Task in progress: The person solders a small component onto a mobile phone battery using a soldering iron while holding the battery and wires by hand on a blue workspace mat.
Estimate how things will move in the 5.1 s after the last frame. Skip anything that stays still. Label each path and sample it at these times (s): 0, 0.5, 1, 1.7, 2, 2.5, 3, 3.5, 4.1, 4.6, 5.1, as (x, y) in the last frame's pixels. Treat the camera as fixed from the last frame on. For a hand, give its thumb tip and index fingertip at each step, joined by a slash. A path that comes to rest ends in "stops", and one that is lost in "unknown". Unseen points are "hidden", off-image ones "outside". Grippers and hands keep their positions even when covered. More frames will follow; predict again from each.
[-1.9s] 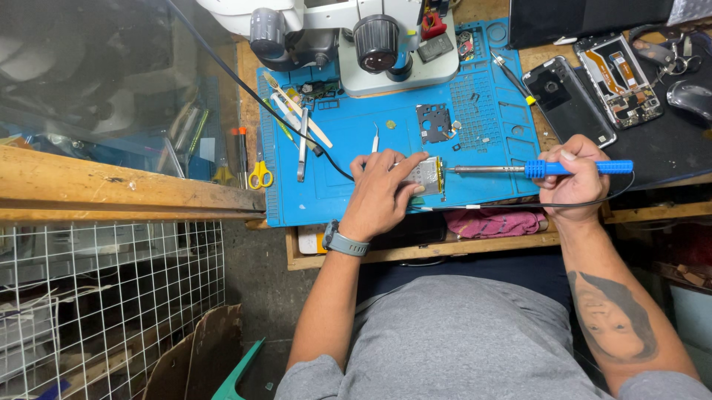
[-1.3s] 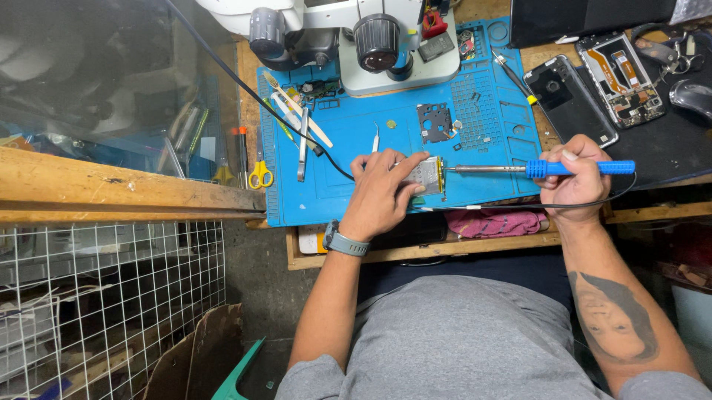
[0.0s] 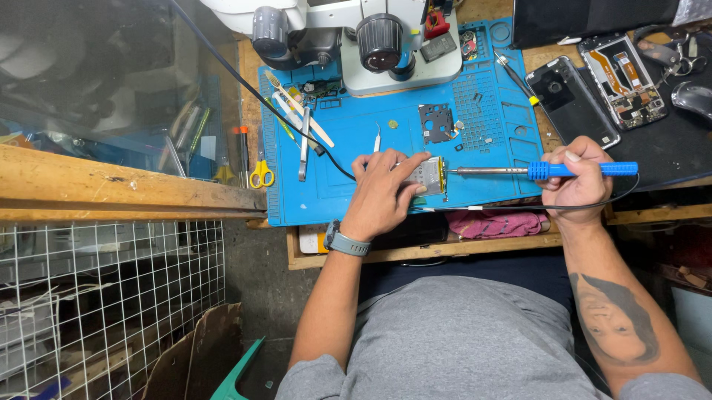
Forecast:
blue-handled soldering iron: (542, 170) (541, 169) (556, 168) (562, 132) (564, 128) (563, 130) (564, 129) (567, 129) (564, 128) (545, 167) (508, 210)
small coil of solder wire: hidden hidden hidden hidden hidden hidden hidden (482, 35) (485, 30) (471, 195) (468, 232)
left hand: (419, 188)/(427, 156) (419, 188)/(427, 156) (419, 192)/(425, 156) (437, 147)/(431, 128) (490, 57)/(484, 60) (497, 31)/(484, 37) (492, 28)/(494, 22) (488, 38)/(492, 14) (494, 31)/(494, 18) (474, 202)/(472, 194) (464, 233)/(463, 231)
right hand: (572, 156)/(567, 170) (572, 155)/(567, 168) (594, 159)/(583, 168) (538, 153)/(555, 145) (535, 153)/(553, 139) (536, 155)/(555, 141) (537, 153)/(556, 140) (537, 152)/(555, 140) (536, 153)/(552, 140) (503, 210)/(527, 192) (476, 241)/(499, 236)

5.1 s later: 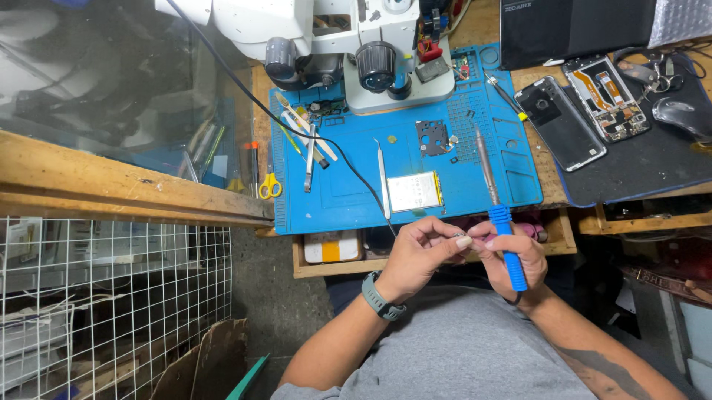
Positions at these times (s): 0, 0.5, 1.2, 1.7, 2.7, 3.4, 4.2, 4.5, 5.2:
blue-handled soldering iron: (501, 217) (502, 204) (526, 174) (532, 190) (528, 192) (531, 191) (530, 190) (528, 189) (540, 192)
left hand: (459, 239)/(459, 237) (453, 243)/(454, 232) (412, 195)/(414, 190) (416, 198)/(417, 194) (417, 199)/(419, 193) (412, 197)/(416, 187) (414, 197)/(416, 190) (415, 196)/(418, 189) (423, 191)/(427, 186)
right hand: (472, 246)/(493, 241) (478, 232)/(498, 229) (524, 193)/(540, 180) (583, 180)/(552, 184) (573, 179)/(548, 187) (579, 179)/(550, 186) (575, 176)/(549, 185) (573, 174)/(548, 184) (590, 179)/(562, 190)

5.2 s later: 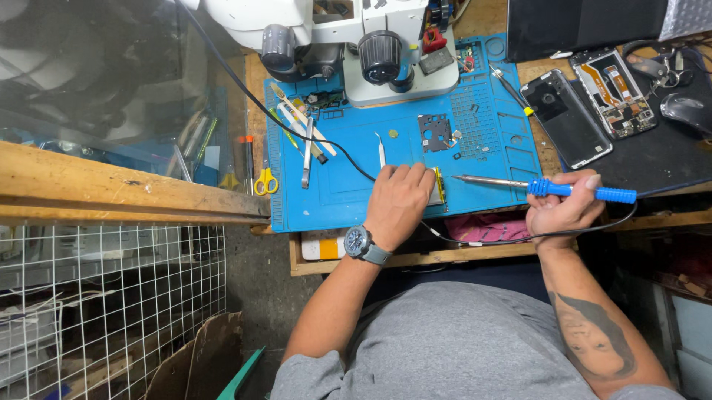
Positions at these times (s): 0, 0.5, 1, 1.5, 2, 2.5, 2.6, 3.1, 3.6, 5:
left hand: (423, 187)/(427, 182) (424, 185)/(429, 179) (426, 185)/(431, 178) (431, 184)/(434, 181) (368, 155)/(372, 148) (354, 163)/(351, 136) (367, 167)/(365, 138) (425, 211)/(420, 163) (425, 209)/(421, 164) (422, 200)/(418, 162)
right hand: (594, 175)/(564, 185) (591, 173)/(561, 182) (591, 172)/(559, 181) (589, 172)/(558, 182) (591, 170)/(560, 180) (590, 170)/(560, 179) (590, 170)/(560, 179) (594, 171)/(562, 180) (582, 170)/(557, 180) (585, 163)/(558, 174)

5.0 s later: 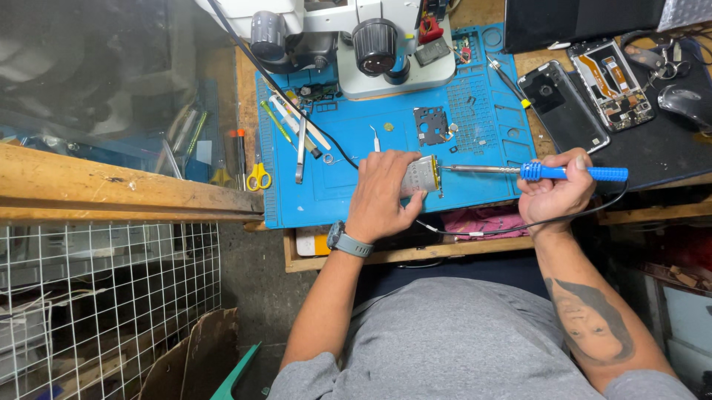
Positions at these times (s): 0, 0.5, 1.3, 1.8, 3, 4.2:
blue-handled soldering iron: (534, 171) (532, 171) (533, 173) (545, 180) (541, 190) (505, 237)
right hand: (584, 157)/(556, 168) (580, 155)/(555, 168) (581, 157)/(555, 168) (597, 171)/(570, 179) (569, 187)/(562, 187) (514, 267)/(499, 254)

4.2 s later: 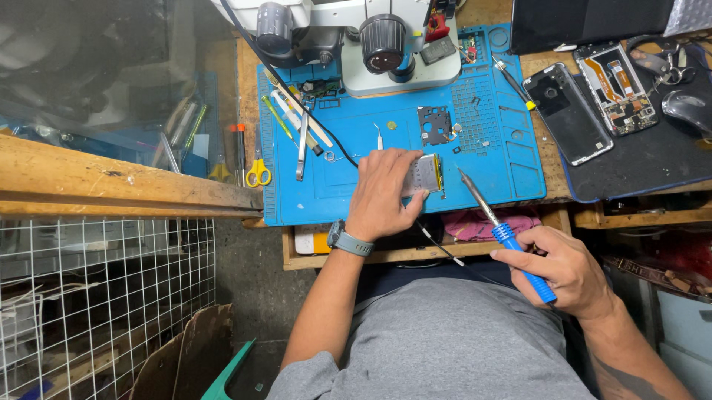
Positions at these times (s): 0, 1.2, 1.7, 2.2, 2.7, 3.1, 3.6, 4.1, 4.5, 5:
blue-handled soldering iron: (506, 237) (541, 162) (536, 166) (535, 166) (533, 166) (534, 165) stops
right hand: (514, 267)/(500, 253) (576, 155)/(563, 163) (569, 150)/(564, 159) (566, 151)/(563, 158) (564, 149)/(561, 157) (566, 149)/(562, 157) (574, 151)/(568, 160) (571, 152)/(564, 162) stops

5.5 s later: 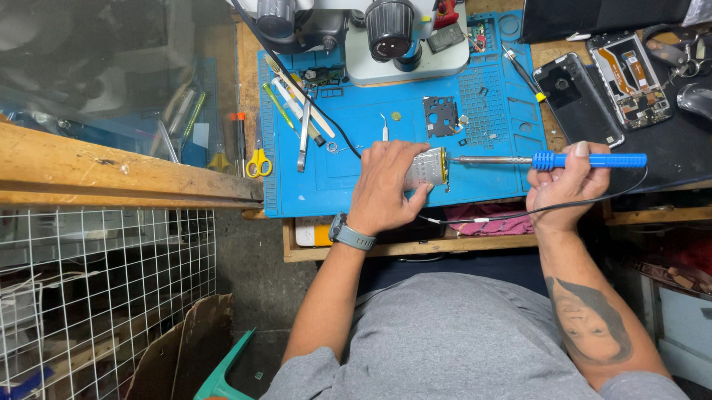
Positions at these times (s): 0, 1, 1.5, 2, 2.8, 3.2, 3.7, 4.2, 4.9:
blue-handled soldering iron: (546, 161) (546, 161) (548, 161) (546, 160) (551, 163) (551, 164) (554, 163) (555, 161) (548, 209)
right hand: (582, 143)/(576, 153) (582, 144)/(574, 154) (586, 145)/(573, 160) (581, 144)/(575, 154) (595, 147)/(581, 161) (591, 146)/(576, 161) (597, 147)/(582, 160) (597, 147)/(580, 160) (567, 210)/(576, 218)

